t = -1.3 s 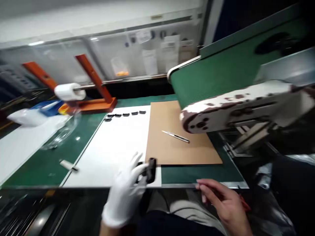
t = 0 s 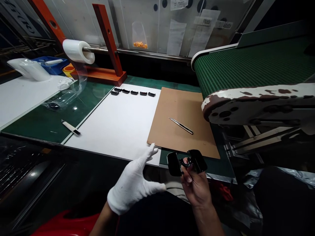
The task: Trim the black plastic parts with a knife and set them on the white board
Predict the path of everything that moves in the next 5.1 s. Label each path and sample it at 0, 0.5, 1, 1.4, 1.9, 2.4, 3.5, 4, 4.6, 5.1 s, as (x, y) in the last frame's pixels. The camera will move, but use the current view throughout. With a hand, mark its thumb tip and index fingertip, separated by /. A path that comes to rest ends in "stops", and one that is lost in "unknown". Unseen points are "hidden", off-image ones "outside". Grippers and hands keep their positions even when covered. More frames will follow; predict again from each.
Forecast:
black plastic part: (173, 164) (171, 168) (172, 170) (173, 177) (175, 184) (180, 183) (180, 185) (166, 148) (158, 135) (158, 135)
black plastic part: (198, 161) (200, 168) (201, 172) (204, 182) (204, 185) (196, 182) (195, 187) (208, 162) (197, 166) (185, 175)
black plastic sprue: (186, 163) (185, 169) (186, 171) (189, 176) (189, 182) (188, 183) (188, 187) (221, 175) (211, 171) (199, 178)
left hand: (166, 187)/(155, 144) (183, 186)/(172, 141) (184, 185)/(182, 145) (178, 183)/(191, 156) (188, 203)/(182, 162) (200, 218)/(178, 159) (187, 195)/(188, 181) (173, 157)/(173, 137) (169, 157)/(168, 128) (194, 203)/(193, 150)
right hand: (187, 164)/(188, 163) (190, 167)/(189, 167) (191, 169)/(185, 171) (192, 176)/(185, 170) (193, 178)/(189, 184) (184, 177)/(180, 183) (193, 188)/(192, 191) (216, 173)/(209, 172) (209, 169)/(201, 174) (196, 175)/(191, 186)

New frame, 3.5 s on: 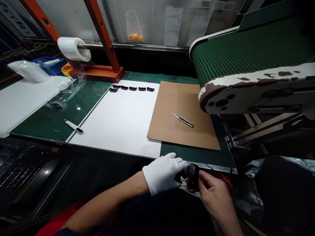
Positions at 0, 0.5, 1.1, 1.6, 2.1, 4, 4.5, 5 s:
silver utility knife: (181, 119) (181, 119) (181, 119) (181, 119) (181, 119) (181, 119) (175, 118) (183, 150)
black plastic part: (179, 176) (165, 141) (157, 129) stops
black plastic part: (193, 177) (206, 153) (195, 157) (182, 166) (175, 163) (163, 146) (151, 149) (158, 161)
black plastic sprue: (186, 177) (218, 164) (209, 161) (197, 168) (187, 162) hidden hidden hidden
left hand: (185, 185)/(187, 171) (171, 150)/(171, 130) (167, 150)/(166, 121) (191, 191)/(190, 142) (176, 167)/(185, 143) (169, 153)/(164, 130) (162, 158)/(148, 131) (172, 178)/(157, 137)
right hand: (191, 178)/(190, 181) (213, 163)/(207, 162) (206, 160)/(199, 165) (193, 165)/(189, 175) (196, 159)/(187, 158) (270, 168)/(269, 169) (174, 120)/(176, 119) (185, 150)/(181, 157)

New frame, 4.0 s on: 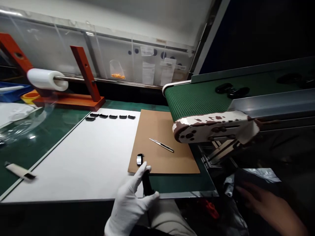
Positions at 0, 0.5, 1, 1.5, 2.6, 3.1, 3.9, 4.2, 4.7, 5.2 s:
silver utility knife: (162, 145) (158, 146) (167, 186) (171, 209) (172, 207) (172, 210) (172, 205) (172, 205) (172, 206) (172, 210)
black plastic part: (147, 184) (135, 190) (143, 206) (158, 225) (164, 222) (162, 215) (165, 219) (166, 217) (165, 215) (164, 212)
left hand: (155, 191)/(147, 165) (147, 200)/(131, 169) (159, 227)/(141, 175) outside/(156, 184) outside/(163, 182) outside/(163, 182) outside/(165, 182) outside/(166, 182) outside/(166, 181) (181, 230)/(164, 180)
right hand: (240, 186)/(240, 186) (157, 148)/(159, 147) (169, 187)/(166, 194) outside/(176, 224) outside/(179, 220) outside/(178, 220) outside/(174, 213) outside/(176, 213) outside/(174, 209) outside/(178, 215)

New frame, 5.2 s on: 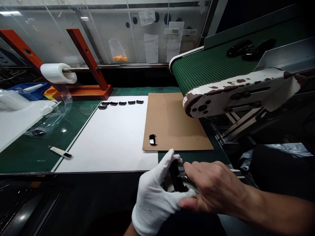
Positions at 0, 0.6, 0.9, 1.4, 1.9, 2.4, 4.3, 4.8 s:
silver utility knife: (184, 175) (185, 169) (185, 174) (186, 176) (185, 174) (207, 169) hidden hidden
black plastic part: (177, 176) (179, 181) (180, 182) (179, 177) (177, 172) (173, 169) (120, 140) (119, 144)
left hand: (194, 190)/(175, 151) (196, 200)/(175, 149) (198, 200)/(178, 152) (196, 194)/(176, 151) (189, 187)/(174, 148) (189, 186)/(168, 147) (124, 140)/(119, 142) (157, 149)/(158, 132)
right hand: (182, 207)/(190, 180) (182, 220)/(188, 176) (182, 219)/(189, 180) (183, 211)/(189, 177) (180, 199)/(188, 176) (216, 172)/(193, 172) unknown

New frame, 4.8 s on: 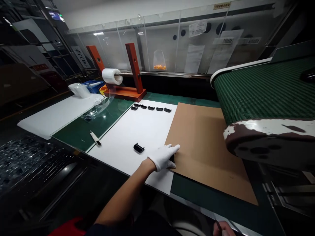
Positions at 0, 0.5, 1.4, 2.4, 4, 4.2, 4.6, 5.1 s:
silver utility knife: hidden (227, 230) outside outside hidden hidden hidden outside
black plastic part: (172, 158) (191, 197) outside (204, 231) (130, 168) stops
left hand: (175, 168)/(180, 148) (205, 234)/(189, 162) outside/(210, 204) outside/(199, 186) (187, 115)/(187, 94) outside outside outside/(192, 229)

